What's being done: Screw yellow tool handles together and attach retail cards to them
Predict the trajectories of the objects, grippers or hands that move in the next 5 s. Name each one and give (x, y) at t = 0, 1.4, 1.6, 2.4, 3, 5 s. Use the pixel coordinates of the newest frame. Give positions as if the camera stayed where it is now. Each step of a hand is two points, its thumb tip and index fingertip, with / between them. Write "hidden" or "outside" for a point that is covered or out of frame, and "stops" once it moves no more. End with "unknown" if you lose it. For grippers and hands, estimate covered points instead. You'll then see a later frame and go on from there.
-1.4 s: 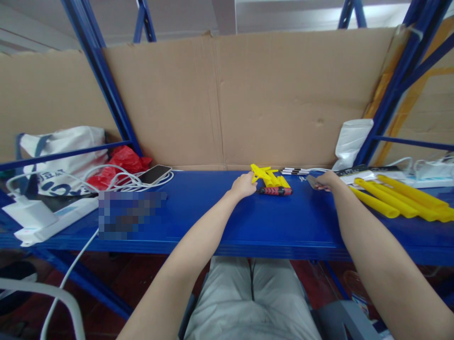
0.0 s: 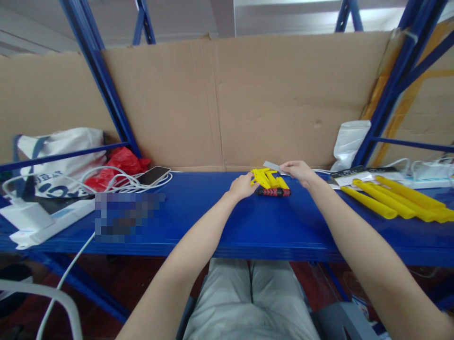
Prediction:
gray metal scraper blade: (273, 166) (268, 177) (268, 177) (268, 177) hidden hidden
gray metal scraper blade: hidden (311, 180) (313, 184) (312, 183) (268, 176) (271, 179)
left hand: (258, 183)/(253, 177) (259, 181)/(262, 172) (259, 181)/(262, 172) (259, 181)/(262, 173) (260, 181)/(263, 171) (263, 184)/(266, 176)
right hand: (280, 168)/(280, 169) (312, 185)/(313, 185) (313, 184)/(312, 186) (314, 185)/(315, 184) (269, 174)/(273, 181) (299, 179)/(297, 178)

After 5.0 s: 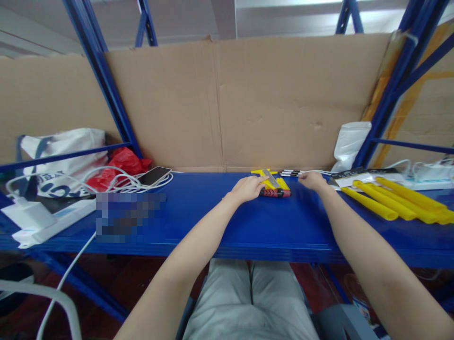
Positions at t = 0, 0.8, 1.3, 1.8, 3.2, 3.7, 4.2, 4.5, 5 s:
yellow plastic clamp plate: (283, 183) (284, 181) (289, 176) (289, 170) (271, 180) stops
right hand: (299, 180)/(297, 178) (290, 182)/(288, 183) (296, 174)/(295, 177) (289, 169)/(288, 168) (268, 174)/(273, 174) (265, 175)/(271, 179) (266, 173)/(272, 177) (267, 173)/(273, 176) (307, 182)/(299, 179)

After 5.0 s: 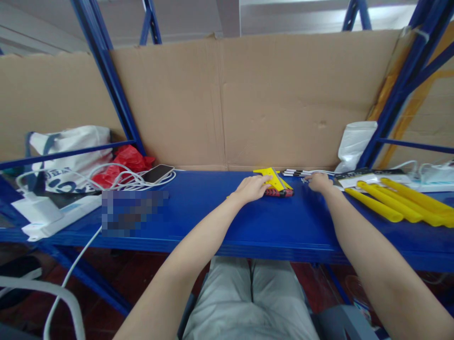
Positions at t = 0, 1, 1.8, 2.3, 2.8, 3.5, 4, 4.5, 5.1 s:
yellow T-shaped scraper handle: (271, 180) (272, 181) (273, 184) (273, 184) (274, 184) (267, 178) (265, 179) (246, 179) (248, 190)
yellow plastic clamp plate: (275, 180) (276, 181) (277, 185) (278, 186) (278, 186) (272, 176) (269, 178) (255, 163) (258, 166)
left hand: (268, 186)/(271, 178) (269, 186)/(271, 178) (269, 188)/(272, 182) (269, 189)/(272, 183) (270, 188)/(272, 183) (266, 182)/(266, 170) (259, 184)/(264, 171) (253, 172)/(256, 161) (258, 179)/(257, 176)
right hand: (310, 183)/(302, 179) (298, 185)/(299, 187) (272, 176)/(273, 178) (272, 175)/(273, 178) (274, 173)/(274, 169) (267, 175)/(272, 178) (268, 175)/(268, 178) (310, 181)/(305, 176) (304, 181)/(301, 180)

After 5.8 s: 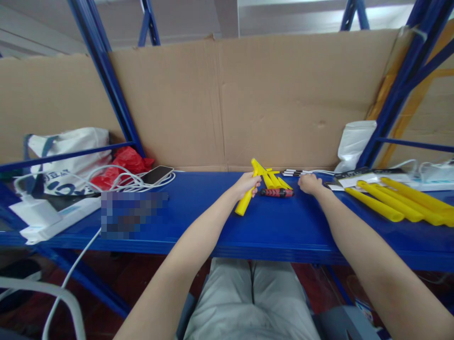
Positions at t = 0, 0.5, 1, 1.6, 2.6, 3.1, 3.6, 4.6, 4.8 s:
right hand: (302, 183)/(299, 184) (304, 183)/(300, 180) (302, 183)/(298, 183) (303, 186)/(300, 187) (271, 177)/(274, 173) (268, 179)/(272, 175) (267, 176)/(274, 173) (280, 199)/(289, 196) (280, 199)/(286, 195)

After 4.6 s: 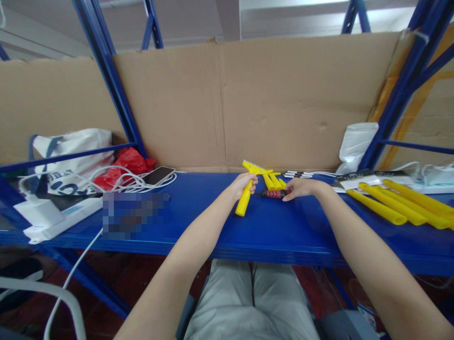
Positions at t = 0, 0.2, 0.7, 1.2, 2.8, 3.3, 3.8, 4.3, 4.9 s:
red and black screwdriver: (275, 194) (276, 194) (275, 186) (285, 169) (284, 164) (285, 165) (284, 164) stops
right hand: (281, 201)/(291, 198) (281, 201)/(287, 197) (279, 188)/(284, 187) (290, 156)/(294, 161) (293, 155)/(297, 156) (296, 151)/(300, 156) (297, 150)/(304, 158) (299, 148)/(301, 155) (303, 146)/(302, 154)

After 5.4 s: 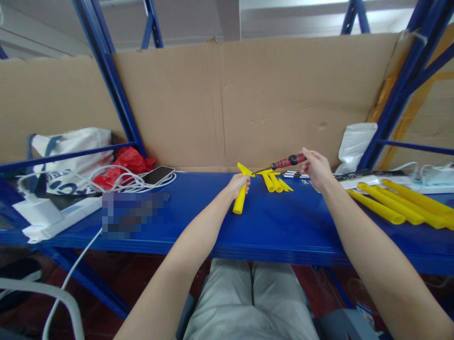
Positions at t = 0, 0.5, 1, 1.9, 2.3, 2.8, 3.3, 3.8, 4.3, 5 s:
right hand: (302, 146)/(301, 154) (303, 146)/(306, 155) (303, 146)/(304, 152) (305, 146)/(308, 152) (306, 145)/(307, 151) (305, 145)/(308, 153) (306, 144)/(306, 151) (303, 146)/(309, 153) (303, 146)/(311, 155) (303, 148)/(312, 156)

